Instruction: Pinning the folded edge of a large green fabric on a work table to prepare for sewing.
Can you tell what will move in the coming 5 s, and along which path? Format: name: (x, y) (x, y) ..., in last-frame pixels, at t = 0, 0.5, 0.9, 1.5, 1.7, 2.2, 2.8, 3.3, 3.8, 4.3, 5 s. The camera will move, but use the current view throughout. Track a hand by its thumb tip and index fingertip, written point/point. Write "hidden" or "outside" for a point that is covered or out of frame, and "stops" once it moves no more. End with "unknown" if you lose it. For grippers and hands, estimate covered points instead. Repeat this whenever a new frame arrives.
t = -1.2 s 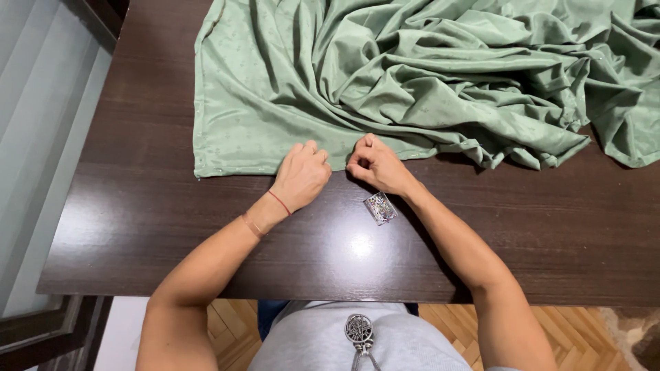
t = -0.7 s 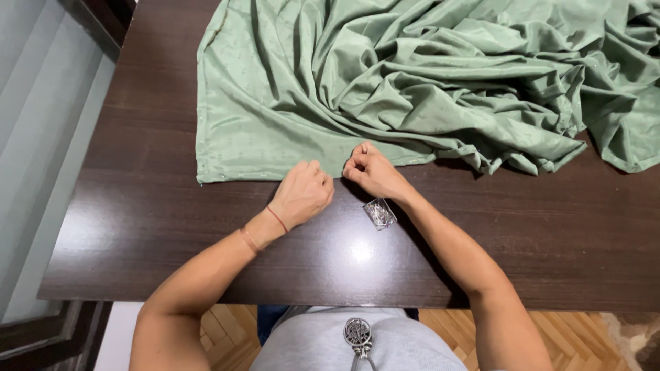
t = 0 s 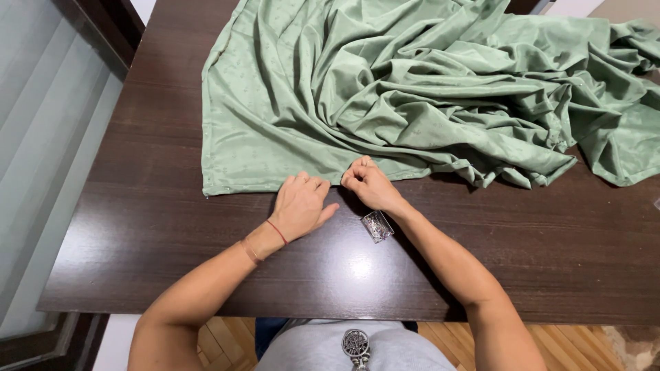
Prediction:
left hand: (338, 205)/(328, 185) (342, 216)/(327, 184) (308, 198)/(302, 191) (258, 201)/(260, 189) (258, 209)/(253, 199) (268, 194)/(257, 199) (291, 199)/(307, 185) (315, 190)/(310, 192) (312, 190)/(322, 190) (317, 192)/(316, 191) (314, 204)/(316, 195)
right hand: (343, 183)/(345, 185) (342, 182)/(344, 184) (340, 195)/(347, 177) (339, 191)/(331, 176) (343, 191)/(337, 180) (348, 184)/(350, 181) (346, 190)/(346, 181) (346, 188)/(348, 183) (348, 188)/(350, 180) (376, 227)/(378, 220) (374, 214)/(378, 210)

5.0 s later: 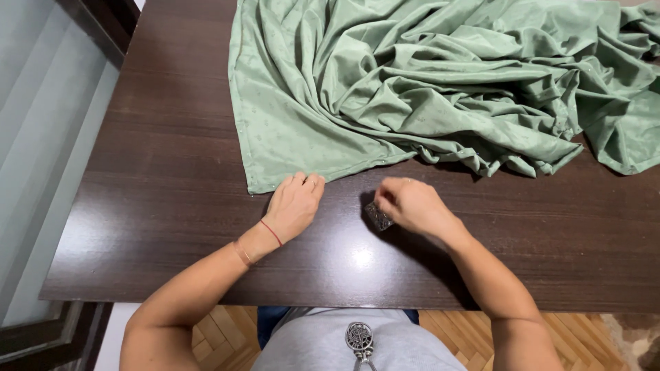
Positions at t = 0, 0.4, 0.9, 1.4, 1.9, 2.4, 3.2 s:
small clear plastic box of pins: (378, 215) (378, 215) (378, 215) (378, 215) (378, 215) (378, 215) (435, 208)
sewing pin: hidden (326, 165) (335, 181) (333, 180) (328, 180) hidden hidden
left hand: (318, 194)/(320, 185) (317, 194)/(321, 186) (316, 195)/(316, 193) (320, 198)/(319, 193) (318, 199)/(317, 191) (318, 199)/(316, 190) (305, 187)/(302, 179)
right hand: (379, 203)/(382, 199) (327, 164)/(329, 163) (338, 182)/(343, 177) (337, 182)/(339, 179) (333, 180)/(336, 175) (346, 189)/(342, 176) (429, 218)/(433, 199)

